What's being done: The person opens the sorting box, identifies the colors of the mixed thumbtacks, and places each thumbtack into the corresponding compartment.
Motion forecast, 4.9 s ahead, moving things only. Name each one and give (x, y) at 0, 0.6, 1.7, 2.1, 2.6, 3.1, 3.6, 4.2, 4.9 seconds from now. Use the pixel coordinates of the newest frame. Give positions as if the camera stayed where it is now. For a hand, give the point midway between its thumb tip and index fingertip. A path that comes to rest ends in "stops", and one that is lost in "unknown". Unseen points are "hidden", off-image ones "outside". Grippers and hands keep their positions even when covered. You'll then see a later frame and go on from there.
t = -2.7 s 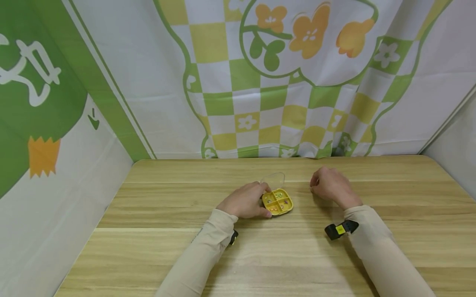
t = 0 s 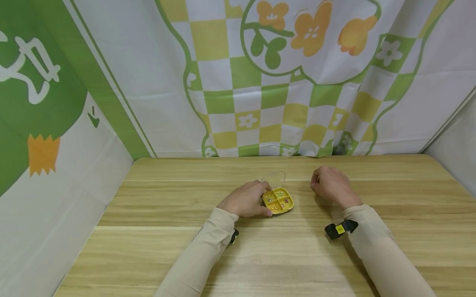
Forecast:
small thumbtack: hidden (310, 183) (302, 181) (298, 182) (295, 184) (290, 186) (286, 189) (281, 192) (276, 194)
right hand: (306, 184) (305, 183) (294, 182) (290, 183) (288, 185) (284, 188) (279, 190) (275, 193) (270, 195)

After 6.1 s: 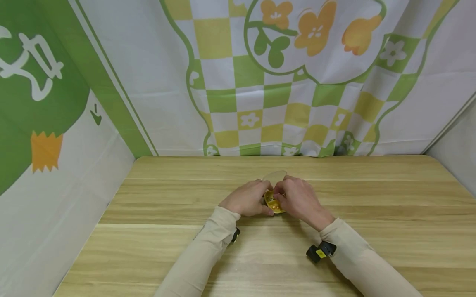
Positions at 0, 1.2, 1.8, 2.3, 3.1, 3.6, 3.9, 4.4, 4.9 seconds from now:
left hand: (266, 200) (266, 200) (266, 200) (266, 200) (267, 199) (266, 198) (262, 203) stops
right hand: (268, 194) (267, 194) (272, 190) (284, 178) (281, 167) (281, 169) (281, 169) (281, 171) (279, 174)

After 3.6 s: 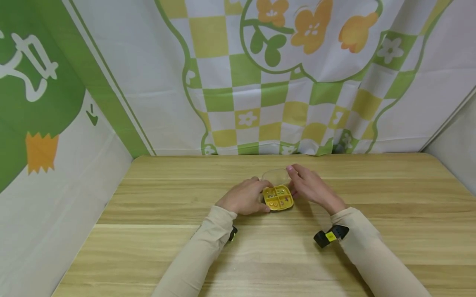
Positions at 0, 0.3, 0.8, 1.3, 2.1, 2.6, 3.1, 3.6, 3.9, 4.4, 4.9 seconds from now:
left hand: (264, 197) (260, 202) (258, 207) (258, 203) (260, 198) (261, 197) (261, 198) (262, 197) (263, 197) (262, 203) (262, 202)
right hand: (279, 168) (279, 168) (278, 170) (277, 173) (274, 183) (273, 187) (274, 188) (274, 189) (272, 193) stops

